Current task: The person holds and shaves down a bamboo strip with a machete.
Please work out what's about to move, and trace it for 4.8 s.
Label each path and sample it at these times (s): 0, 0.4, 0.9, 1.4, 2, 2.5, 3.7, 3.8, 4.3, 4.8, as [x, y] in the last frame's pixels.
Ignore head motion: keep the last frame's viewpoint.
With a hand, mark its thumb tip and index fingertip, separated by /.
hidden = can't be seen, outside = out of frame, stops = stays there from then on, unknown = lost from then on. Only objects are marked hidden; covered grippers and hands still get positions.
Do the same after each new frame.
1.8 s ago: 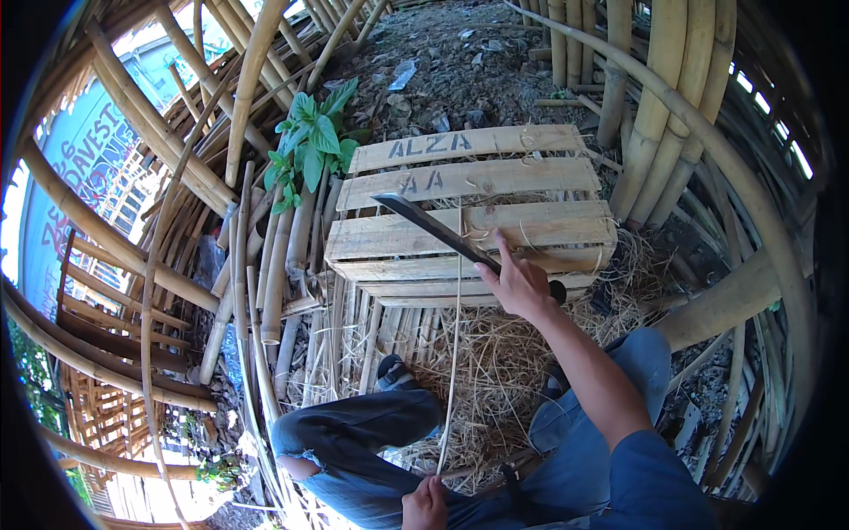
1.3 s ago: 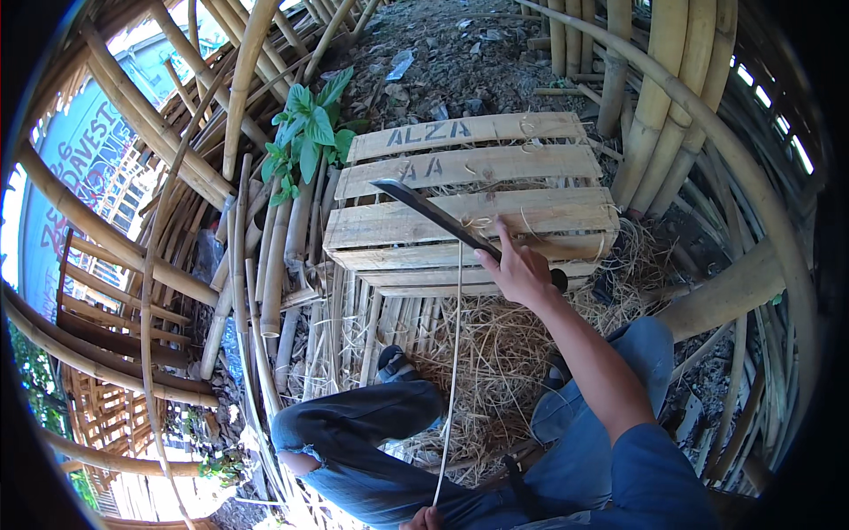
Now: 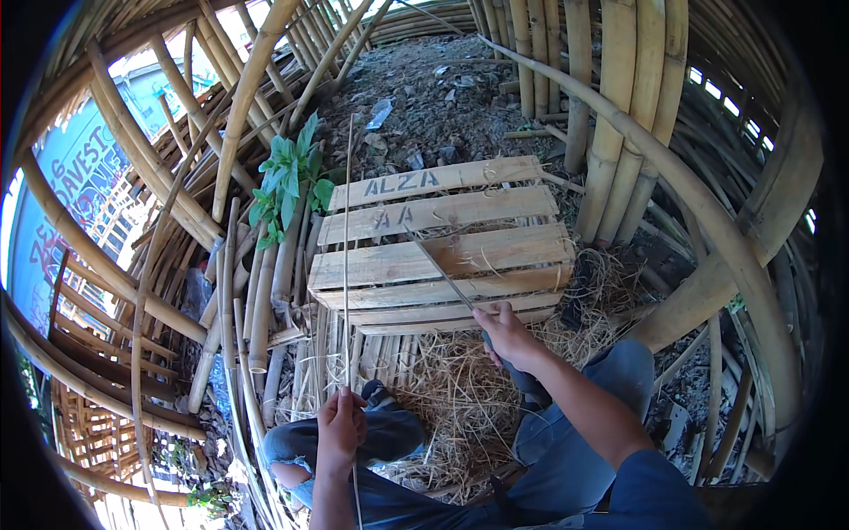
machete: [464, 299] [524, 290] [609, 283] [441, 326] [404, 408] [409, 411] [426, 391] [433, 377] [469, 318] [454, 339]
thin bamboo strip: [346, 318] [360, 334] [366, 337] [452, 344] [462, 351] stops
left hand: [342, 388]/[360, 407] [354, 390]/[371, 407] [359, 395]/[374, 411] [433, 410]/[446, 423] [444, 418]/[453, 437] [444, 420]/[452, 438] [439, 428]/[446, 447] [437, 432]/[443, 451] [438, 439]/[443, 460] [431, 452]/[436, 473]
right hand: [476, 311]/[492, 311] [541, 313]/[546, 319] [607, 300]/[606, 311] [497, 371]/[505, 372] [474, 408]/[479, 400] [482, 405]/[487, 393] [500, 382]/[506, 373] [507, 371]/[514, 365] [529, 343]/[535, 336] [522, 356]/[529, 347]

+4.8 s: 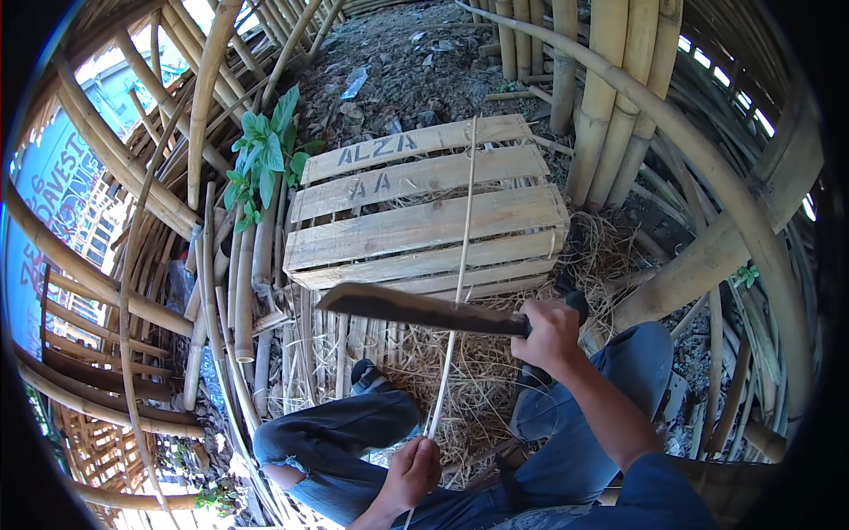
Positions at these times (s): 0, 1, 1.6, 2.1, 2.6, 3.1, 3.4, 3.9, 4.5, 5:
machete: [444, 314] [480, 252] [459, 285] [446, 295] [446, 283] [476, 247] [475, 246] [488, 233] [495, 231] [503, 220]
thin bamboo strip: [454, 329] [474, 353] [478, 336] [472, 334] [469, 339] [475, 350] [469, 355] [477, 358] [471, 364] [467, 366]
left hand: [427, 438]/[434, 460] [414, 509]/[412, 505] [421, 485]/[425, 487] [416, 491]/[420, 495] [416, 491]/[420, 500] [412, 499]/[414, 513] [410, 509]/[412, 523] [406, 511]/[404, 518] [396, 517]/[396, 522] [391, 527]/[394, 529]
right hand: [518, 330]/[526, 320] [534, 294]/[543, 286] [524, 319]/[530, 315] [522, 319]/[529, 318] [515, 318]/[524, 315] [528, 298]/[536, 295] [530, 293]/[538, 290] [535, 290]/[543, 289] [539, 283]/[549, 286] [544, 280]/[549, 283]

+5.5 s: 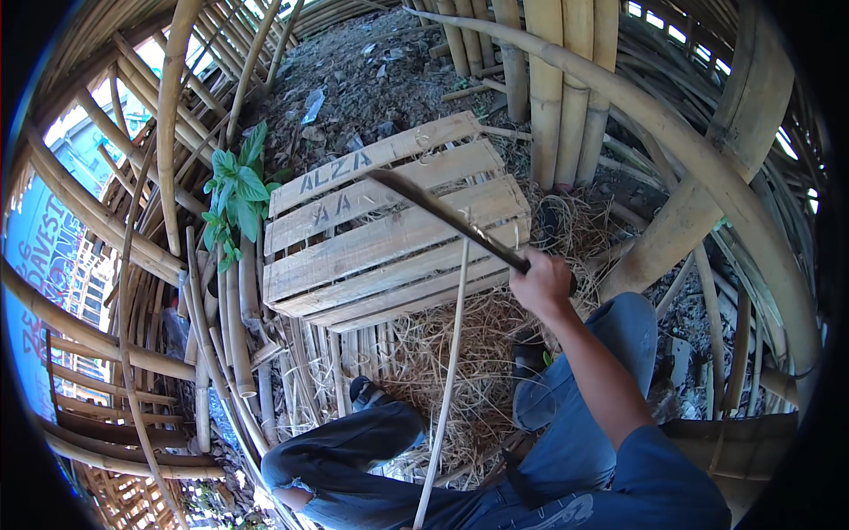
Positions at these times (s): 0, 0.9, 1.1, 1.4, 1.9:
machete: [463, 225] [485, 207] [474, 232] [428, 267] [393, 297]
thin bamboo strip: [452, 368] [394, 354] [384, 349] [440, 339] [418, 350]
left hand: outside [403, 515]/[399, 514] [396, 451]/[412, 462] [435, 401]/[449, 405] [421, 398]/[440, 403]
right hand: [515, 269]/[523, 268] [519, 271]/[526, 278] [486, 310]/[492, 319] [439, 354]/[444, 355] [450, 360]/[450, 335]

